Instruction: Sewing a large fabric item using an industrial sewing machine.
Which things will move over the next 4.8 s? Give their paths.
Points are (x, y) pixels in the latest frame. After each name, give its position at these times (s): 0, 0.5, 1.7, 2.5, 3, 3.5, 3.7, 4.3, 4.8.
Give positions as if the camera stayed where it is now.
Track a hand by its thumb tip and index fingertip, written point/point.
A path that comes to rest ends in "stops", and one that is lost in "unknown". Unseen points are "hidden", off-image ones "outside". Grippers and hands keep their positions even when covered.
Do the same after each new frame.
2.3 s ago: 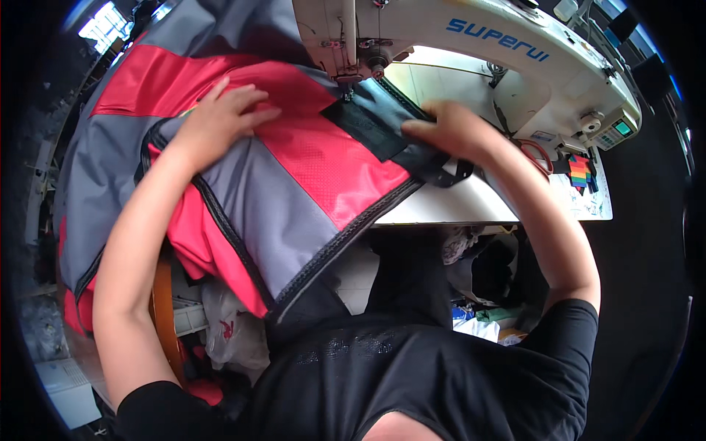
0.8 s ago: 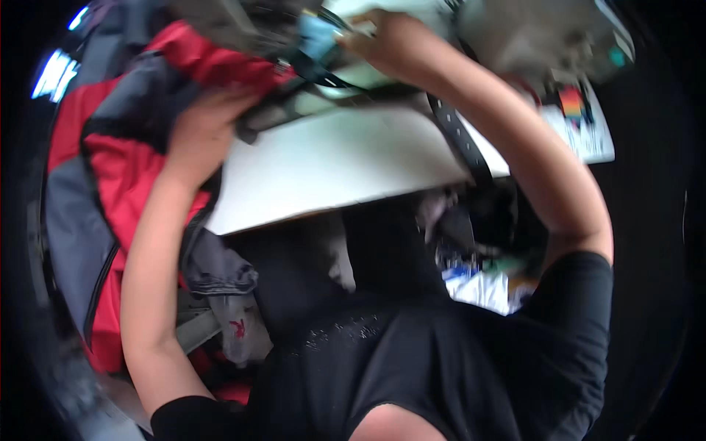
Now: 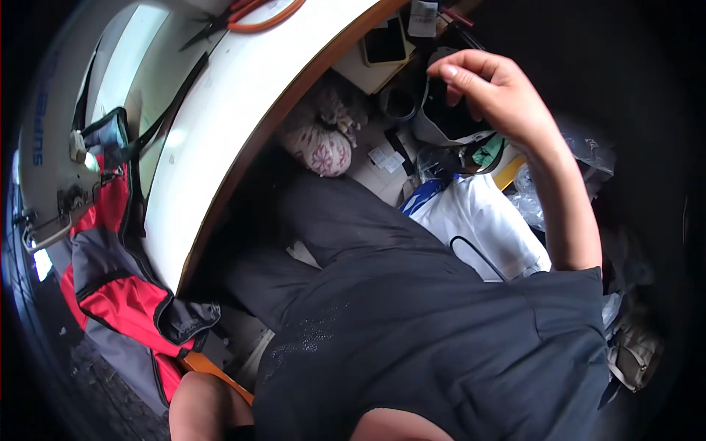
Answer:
black perforated strap: (399, 152) hidden hidden hidden hidden hidden hidden (427, 139) (434, 144)
left hand: (212, 333)/(183, 298) (263, 311)/(234, 270) (296, 122)/(316, 111) (200, 180)/(217, 167) (171, 211)/(178, 184) (252, 145)/(271, 122) (275, 127)/(305, 104) (298, 103)/(336, 88) (306, 106)/(338, 91)
right hand: (441, 68)/(428, 71) (385, 136)/(378, 139) (363, 134)/(366, 135) (354, 183)/(358, 182) (375, 173)/(373, 175) (371, 143)/(373, 140) (381, 145)/(376, 139) (361, 11)/(359, 6) (376, 62)/(372, 58)

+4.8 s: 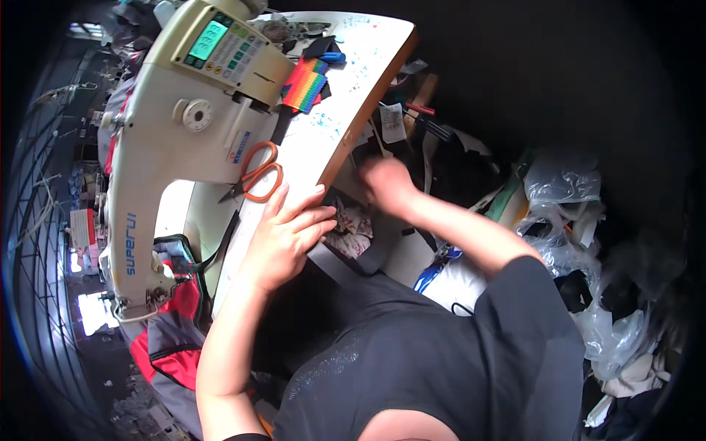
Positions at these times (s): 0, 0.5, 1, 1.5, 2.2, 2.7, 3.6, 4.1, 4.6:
large gray and red fabric cover: (171, 347) (171, 347) (171, 347) (185, 358) (195, 366) (202, 362) (191, 370) stops
black perforated strap: (424, 234) (254, 294) (236, 345) (233, 340) (285, 306) (249, 340) (190, 294) (244, 260) (233, 269)
black rectangular patch: hidden hidden hidden hidden hidden hidden (215, 351) (215, 300) (216, 304)
left hand: (309, 238)/(328, 224) (247, 305)/(282, 298) (221, 366)/(205, 340) (172, 320)/(159, 309) (213, 332)/(194, 321) (224, 319)/(202, 303) (193, 323)/(191, 322) (218, 304)/(216, 302) (224, 310)/(221, 299)
right hand: (365, 177)/(361, 173) (330, 296)/(307, 269) (274, 319)/(261, 316) (233, 321)/(225, 321) (258, 303)/(248, 316) (241, 339)/(227, 342) (167, 283)/(175, 279) (215, 206)/(207, 198) (247, 260)/(237, 261)

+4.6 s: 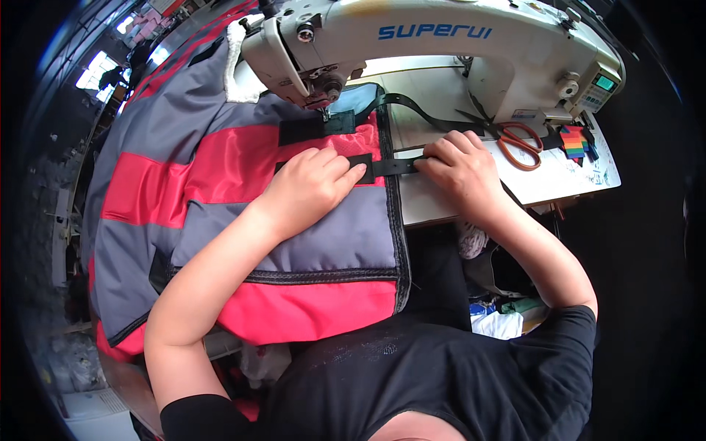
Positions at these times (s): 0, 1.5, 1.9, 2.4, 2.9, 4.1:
large gray and red fabric cover: (199, 193) (199, 193) (198, 194) (195, 183) (196, 179) (197, 167)
black perforated strap: (417, 165) (402, 177) (398, 176) (366, 130) (367, 128) (357, 119)
black rectangular patch: (342, 169) (317, 180) (311, 183) (295, 145) (297, 143) (289, 127)
left hand: (342, 183)/(356, 170) (324, 197)/(341, 180) (333, 208)/(344, 183) (320, 165)/(326, 144) (323, 164)/(329, 142) (319, 143)/(322, 125)
right hand: (436, 174)/(425, 164) (432, 193)/(410, 179) (370, 132)/(362, 111) (364, 115)/(370, 113) (373, 118)/(375, 116) (356, 96)/(356, 89)

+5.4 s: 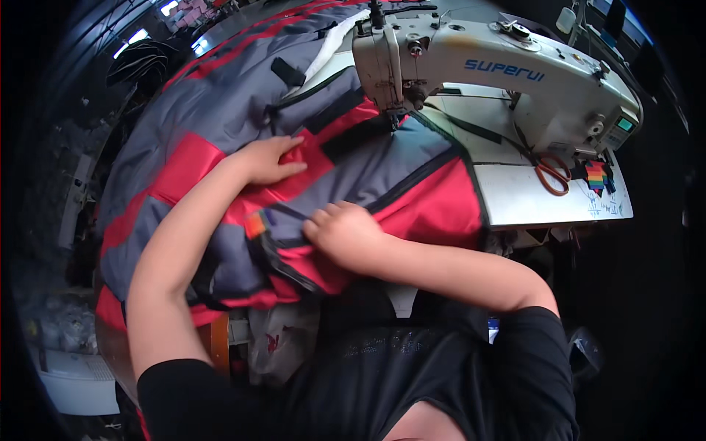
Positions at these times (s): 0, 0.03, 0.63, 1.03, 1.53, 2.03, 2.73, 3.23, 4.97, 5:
large gray and red fabric cover: (232, 165) (231, 167) (245, 181) (251, 170) (255, 174) (255, 176) (254, 175) (260, 177) (221, 191) (220, 191)
black rectangular patch: (353, 138) (353, 138) (384, 150) (386, 142) (384, 134) (385, 140) (388, 136) (387, 136) hidden hidden
left hand: (306, 167)/(304, 135) (305, 182)/(301, 146) (375, 202)/(386, 166) (383, 191)/(389, 158) (385, 176)/(388, 155) (377, 160)/(372, 158) (379, 162)/(382, 154) (386, 183)/(394, 163) (398, 144)/(399, 137) (398, 144)/(398, 137)
right hand: (319, 233)/(317, 224) (337, 243)/(336, 235) (466, 248)/(446, 240) (482, 220)/(452, 211) (406, 160)/(400, 150) (403, 164)/(402, 154) (411, 173)/(404, 168) (452, 158)/(449, 130) (461, 118)/(451, 98) (461, 118)/(451, 98)

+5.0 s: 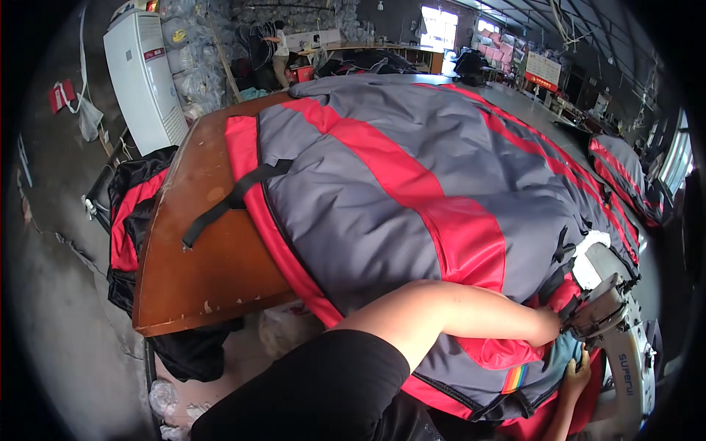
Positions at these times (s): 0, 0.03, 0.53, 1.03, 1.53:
left hand: (537, 339)/(541, 334) (538, 338)/(542, 334) (538, 339)/(543, 333) (539, 337)/(542, 332) (547, 352)/(541, 340)

